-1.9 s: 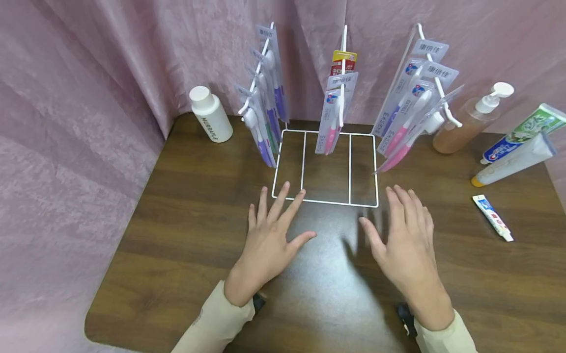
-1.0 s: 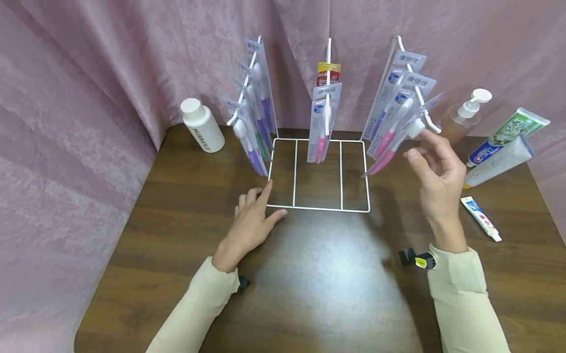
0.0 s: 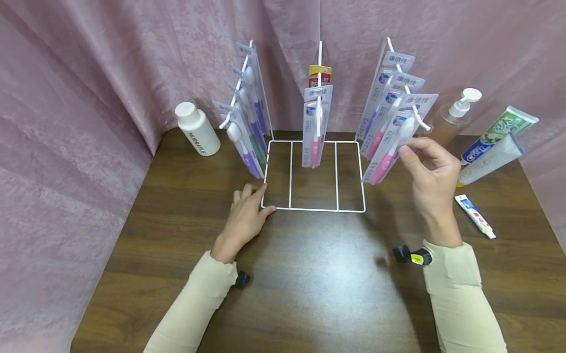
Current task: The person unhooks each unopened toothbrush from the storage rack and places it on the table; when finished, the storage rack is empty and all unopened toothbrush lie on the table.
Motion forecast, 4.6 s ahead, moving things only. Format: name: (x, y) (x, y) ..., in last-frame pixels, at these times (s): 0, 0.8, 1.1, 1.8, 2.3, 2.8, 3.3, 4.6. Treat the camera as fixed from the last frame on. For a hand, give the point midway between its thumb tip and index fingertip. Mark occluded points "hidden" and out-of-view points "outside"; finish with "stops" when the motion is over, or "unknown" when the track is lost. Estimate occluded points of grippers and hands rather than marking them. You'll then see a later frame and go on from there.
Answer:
packaged pink toothbrush: (395, 143) (415, 153) (391, 178) (377, 189) stops
right hand: (397, 144) (418, 151) (392, 165) (378, 177) (377, 178) (377, 180) (377, 178) (393, 124)

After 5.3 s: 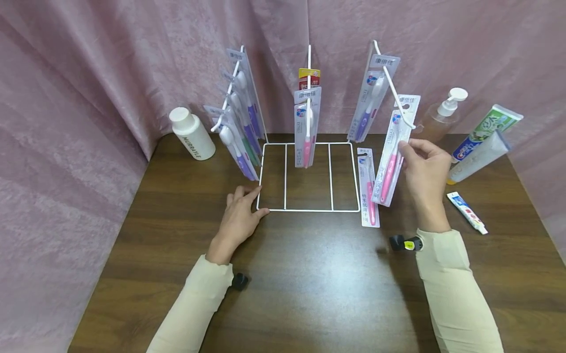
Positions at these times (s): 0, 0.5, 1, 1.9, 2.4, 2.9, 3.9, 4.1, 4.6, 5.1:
packaged pink toothbrush: (394, 153) (388, 182) (385, 186) stops
packaged purple toothbrush: (371, 101) (371, 101) (371, 101) (371, 101) (371, 101) (371, 101) (371, 101) (371, 101) (372, 103) (390, 106)
right hand: (398, 142) (389, 167) (385, 174) (386, 177) (386, 177) (386, 178) (374, 138) (368, 119) (369, 118) (387, 121)

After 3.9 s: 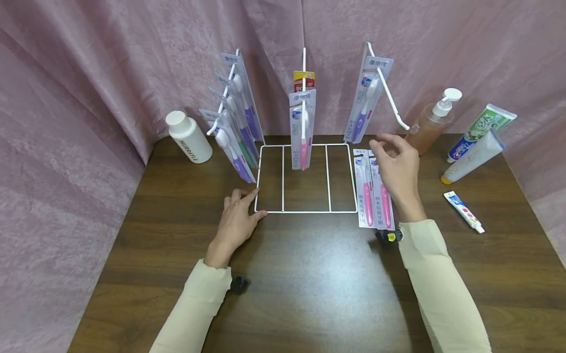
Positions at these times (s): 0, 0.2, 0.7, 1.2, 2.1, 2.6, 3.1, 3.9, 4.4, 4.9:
packaged purple toothbrush: (366, 102) (366, 102) (368, 104) (385, 107) (398, 185) (398, 188) stops
right hand: (370, 139) (364, 120) (365, 119) (382, 121) (400, 179) (399, 181) (400, 185) (399, 186) (399, 186) (388, 171)

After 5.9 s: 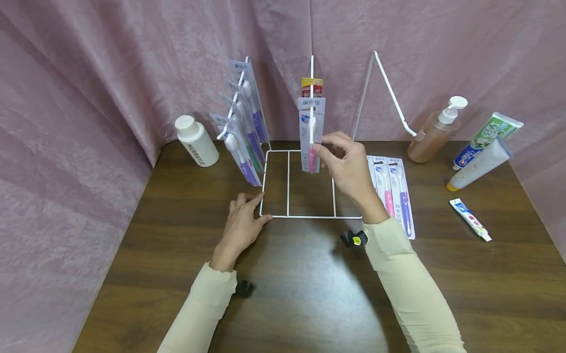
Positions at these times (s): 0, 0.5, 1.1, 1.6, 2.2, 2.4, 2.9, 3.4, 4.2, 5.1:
packaged pink toothbrush: (311, 136) (332, 145) (403, 188) (418, 199) (419, 201) stops
right hand: (310, 146) (332, 155) (401, 179) (419, 189) (420, 192) stops

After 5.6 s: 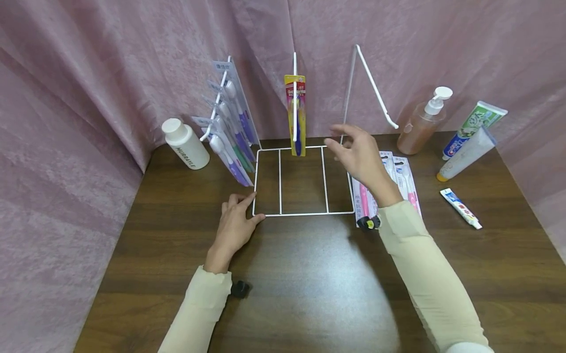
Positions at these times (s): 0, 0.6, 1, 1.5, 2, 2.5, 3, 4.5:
blue toothbrush in yellow pack: (296, 116) (295, 115) (308, 114) (339, 152) (414, 183) (429, 198) (426, 202) (426, 204)
right hand: (326, 136) (296, 126) (309, 127) (340, 153) (416, 175) (434, 190) (431, 196) (429, 197)

